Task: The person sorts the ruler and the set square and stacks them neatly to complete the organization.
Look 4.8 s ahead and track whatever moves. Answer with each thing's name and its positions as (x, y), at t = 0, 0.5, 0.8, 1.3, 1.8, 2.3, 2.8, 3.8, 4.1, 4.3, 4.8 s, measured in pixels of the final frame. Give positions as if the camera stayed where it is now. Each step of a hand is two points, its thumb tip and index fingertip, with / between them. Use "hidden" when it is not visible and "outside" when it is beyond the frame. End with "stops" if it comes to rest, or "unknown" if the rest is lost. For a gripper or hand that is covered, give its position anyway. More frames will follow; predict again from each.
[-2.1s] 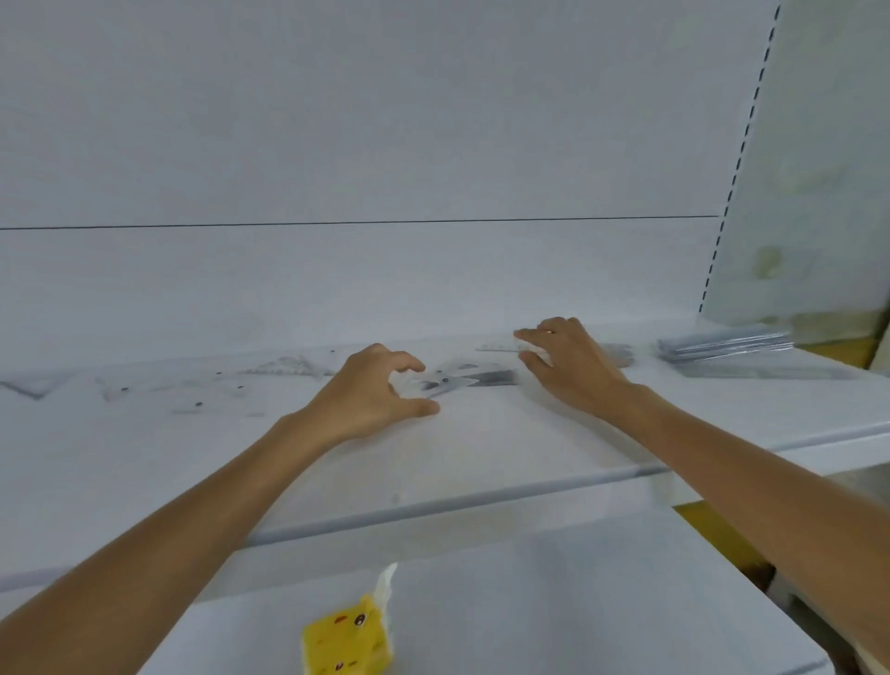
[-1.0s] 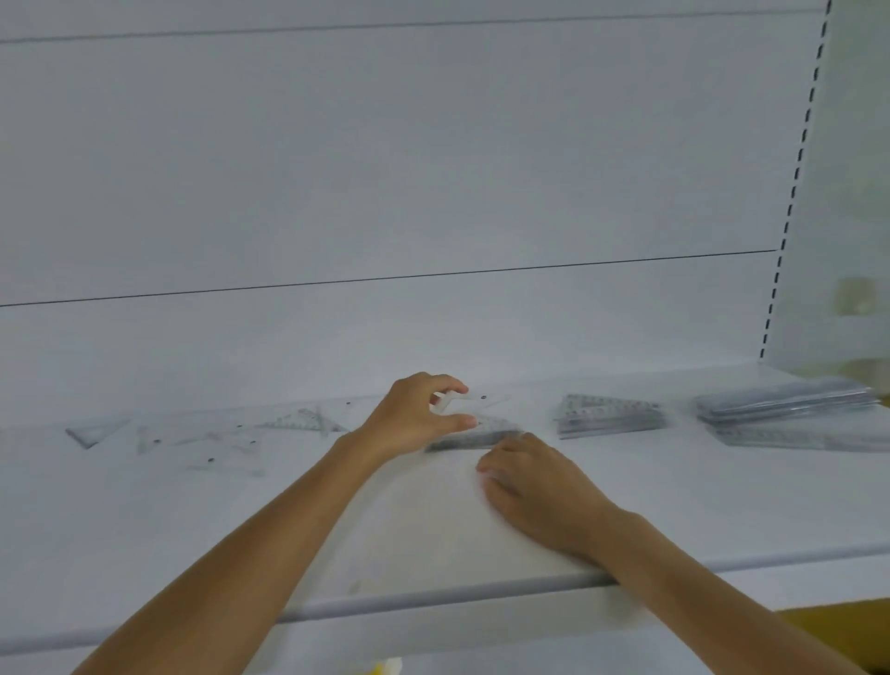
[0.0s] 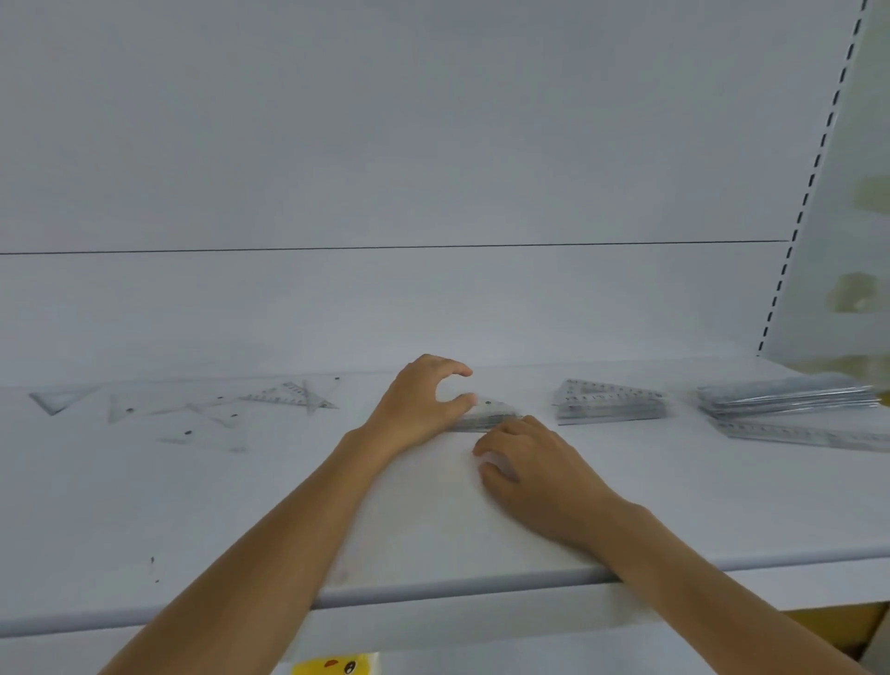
clear set square: (189, 437) (189, 437) (189, 437) (175, 443) (161, 452) (29, 514) outside (285, 413) (338, 413) (347, 433) (338, 427)
clear set square: (222, 418) (222, 418) (222, 418) (219, 420) (204, 436) (150, 488) (45, 568) (426, 389) (450, 383) (445, 404) hidden
left hand: (474, 393)/(474, 371) (213, 413)/(225, 401) (126, 422)/(145, 410) (155, 446)/(188, 428) (132, 460)/(175, 439) outside/(65, 510) outside (279, 442)/(277, 371) (335, 437)/(320, 387) (340, 450)/(321, 404) (341, 438)/(322, 400)
right hand: (481, 452)/(469, 443) (317, 393)/(316, 381) (270, 400)/(274, 391) (241, 418)/(224, 414) (216, 430)/(222, 424) (174, 472)/(187, 473) (4, 581)/(75, 527) (459, 396)/(441, 376) (474, 380)/(458, 369) (455, 407)/(451, 400) (465, 402)/(460, 383)

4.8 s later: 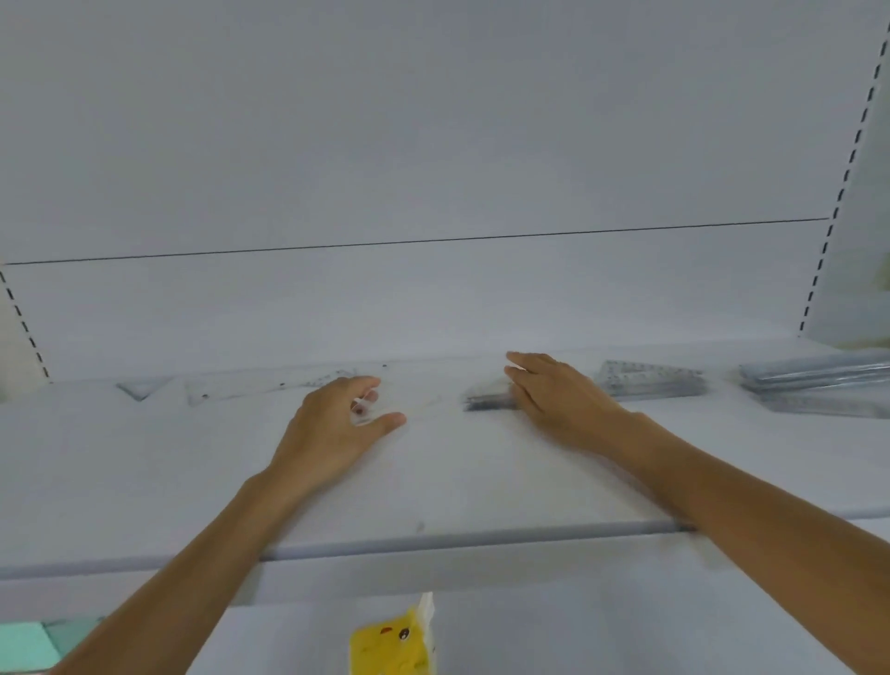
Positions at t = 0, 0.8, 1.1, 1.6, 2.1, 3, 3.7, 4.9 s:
clear set square with dark edge: (142, 388) (142, 388) (142, 388) (142, 388) (142, 388) hidden (25, 492) (249, 426)
clear set square: (206, 392) (206, 392) (206, 392) (206, 392) (204, 394) (200, 396) (132, 455) (354, 410)
clear set square: (396, 405) (520, 352) (518, 383) hidden hidden hidden hidden hidden
left hand: (401, 413)/(381, 381) (522, 359)/(502, 332) (508, 387)/(504, 367) (475, 377)/(479, 362) (222, 412)/(231, 400) (127, 410)/(142, 410) outside/(29, 489) (194, 440)/(235, 403)
right hand: (512, 380)/(504, 364) (520, 445)/(524, 445) (522, 443)/(521, 444) (512, 426)/(505, 418) (359, 382)/(369, 363) (192, 394)/(209, 400) (119, 444)/(126, 460) (364, 416)/(356, 408)

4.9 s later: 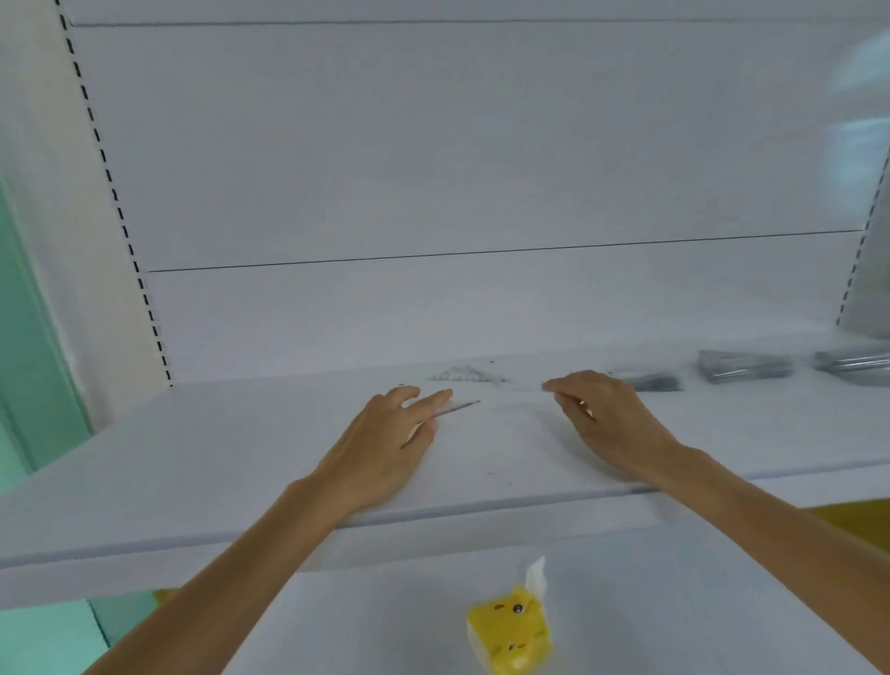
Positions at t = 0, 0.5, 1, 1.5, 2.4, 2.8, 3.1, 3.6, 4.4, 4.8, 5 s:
clear set square with dark edge: (448, 406) (570, 402) (581, 388) (613, 343) (638, 365) hidden hidden hidden hidden hidden hidden
clear set square with hole: (489, 372) (489, 372) (489, 372) (489, 372) (489, 372) (489, 372) (489, 372) (477, 370) (453, 368) stops
clear set square with hole: (409, 383) (409, 383) (409, 383) (409, 383) (409, 383) (409, 383) (410, 386) (412, 390) (387, 351) (389, 355) (398, 351)
clear set square: (533, 391) (683, 350) (669, 362) hidden hidden hidden hidden hidden hidden hidden hidden
left hand: (434, 413)/(453, 384) (575, 410)/(563, 368) (592, 399)/(579, 370) (630, 351)/(614, 331) (644, 360)/(639, 340) (549, 363)/(559, 356) (441, 378)/(445, 367) (408, 387)/(397, 372) (370, 359)/(383, 349) (412, 376)/(374, 308) (402, 352)/(400, 314)
right hand: (561, 393)/(540, 388) (678, 358)/(655, 350) (655, 370)/(626, 350) (690, 405)/(661, 400) (686, 405)/(658, 395) (671, 390)/(643, 370) (559, 354)/(542, 344) (483, 374)/(487, 372) (456, 376)/(454, 339) (461, 367)/(462, 335) (459, 368)/(460, 336)

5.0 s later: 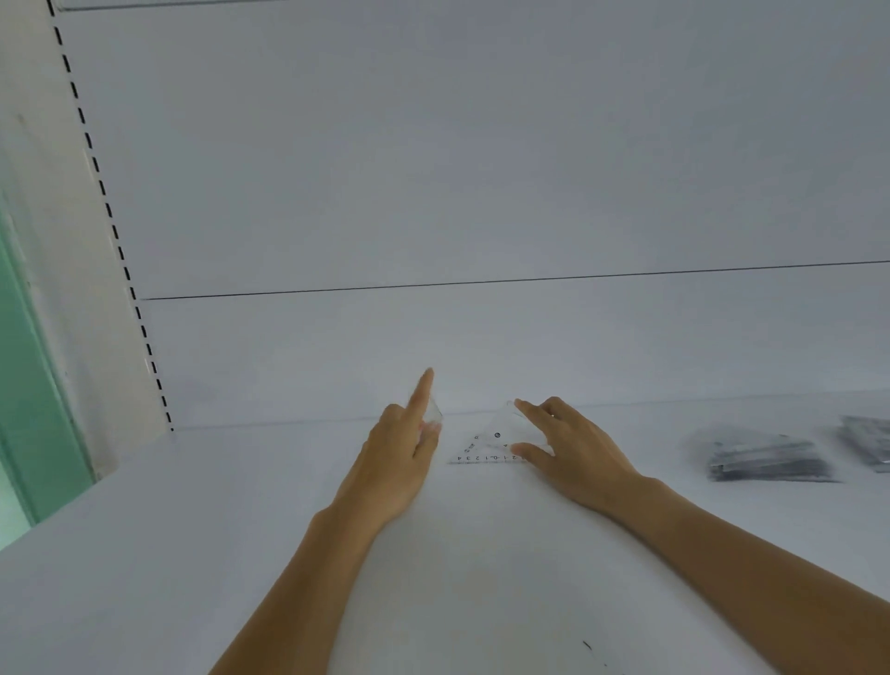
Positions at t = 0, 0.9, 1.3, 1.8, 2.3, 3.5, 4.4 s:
clear set square with hole: (506, 429) (867, 387) outside outside hidden hidden hidden
clear set square with hole: (431, 415) (769, 413) outside (875, 434) (769, 401) hidden hidden
left hand: (437, 416)/(435, 364) (766, 447)/(755, 368) outside/(888, 418) outside/(838, 405) (792, 419)/(721, 368) (690, 452)/(685, 448) (405, 526)/(403, 513)
right hand: (509, 434)/(510, 388) (886, 398)/(864, 361) outside outside/(865, 405) (883, 531)/(842, 522) (830, 499)/(783, 472) (492, 455)/(528, 468)

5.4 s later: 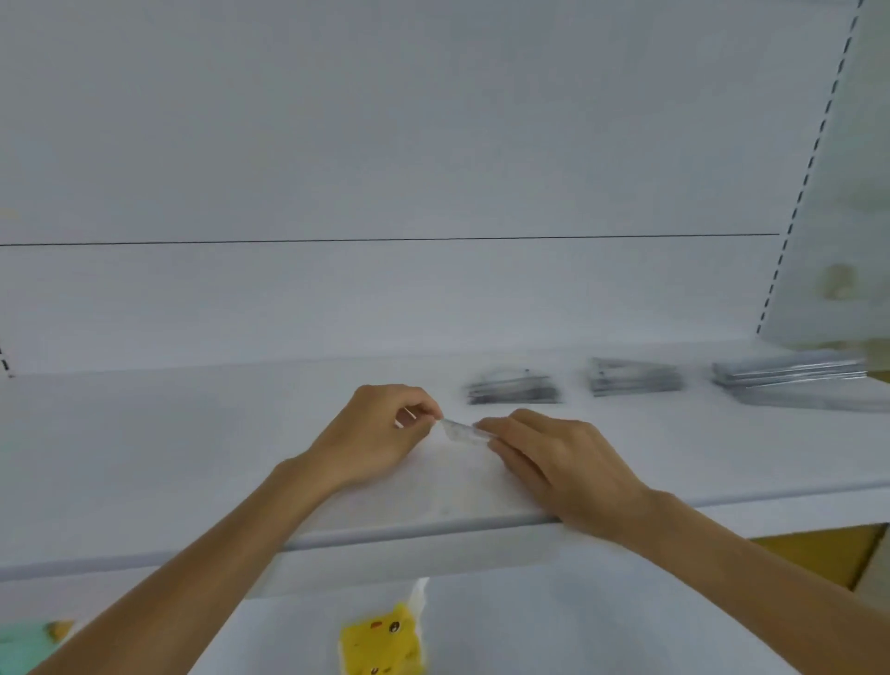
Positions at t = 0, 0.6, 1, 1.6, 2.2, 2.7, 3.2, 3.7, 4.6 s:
clear set square with printed scale: (464, 431) (625, 335) (624, 365) hidden hidden hidden hidden hidden hidden
stack of clear set squares: (513, 388) (513, 388) (513, 388) (513, 388) (495, 390) (478, 388) stops
left hand: (429, 417)/(444, 424) (587, 394)/(597, 395) (503, 384)/(525, 386) (509, 400)/(478, 349) (464, 403)/(455, 376) (470, 403)/(458, 384) (462, 389)/(449, 368) (460, 398)/(446, 368) (445, 392)/(434, 391)
right hand: (495, 442)/(477, 432) (654, 341)/(626, 329) (633, 366)/(628, 373) (568, 364)/(559, 316) (491, 402)/(481, 352) (493, 403)/(482, 357) (492, 398)/(486, 365) (491, 404)/(486, 359) (484, 405)/(453, 375)

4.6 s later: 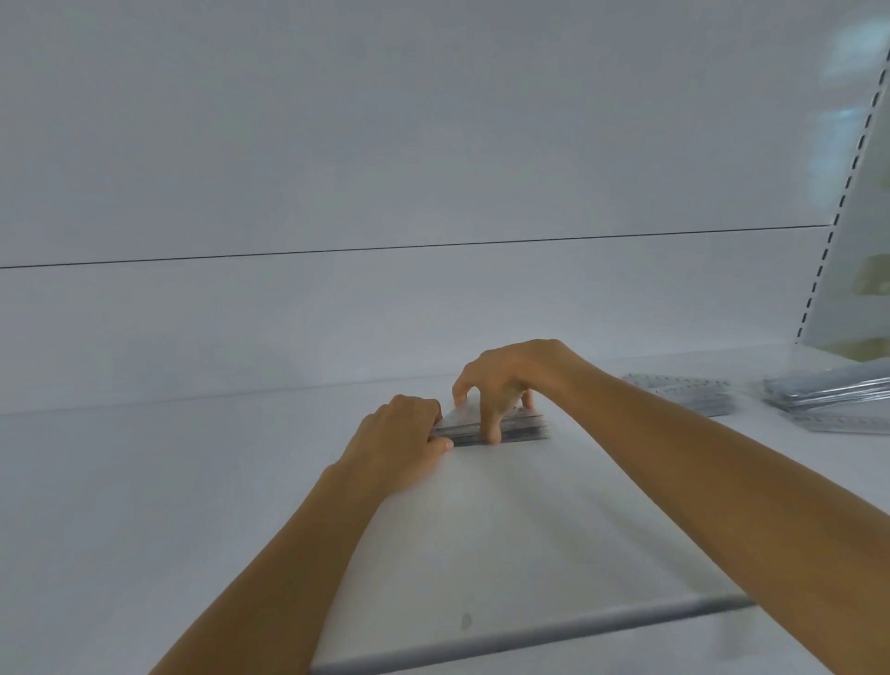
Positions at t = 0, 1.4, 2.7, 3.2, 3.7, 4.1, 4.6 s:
left hand: (448, 430)/(435, 427) (453, 430)/(437, 441) (455, 420)/(442, 416) (453, 427)/(440, 431) (458, 433)/(439, 426) (433, 438)/(443, 414) (413, 438)/(432, 420)
right hand: (495, 445)/(456, 404) (535, 445)/(528, 423) (492, 451)/(454, 395) (495, 448)/(458, 403) (495, 451)/(478, 372) (550, 438)/(541, 422) (544, 429)/(542, 417)

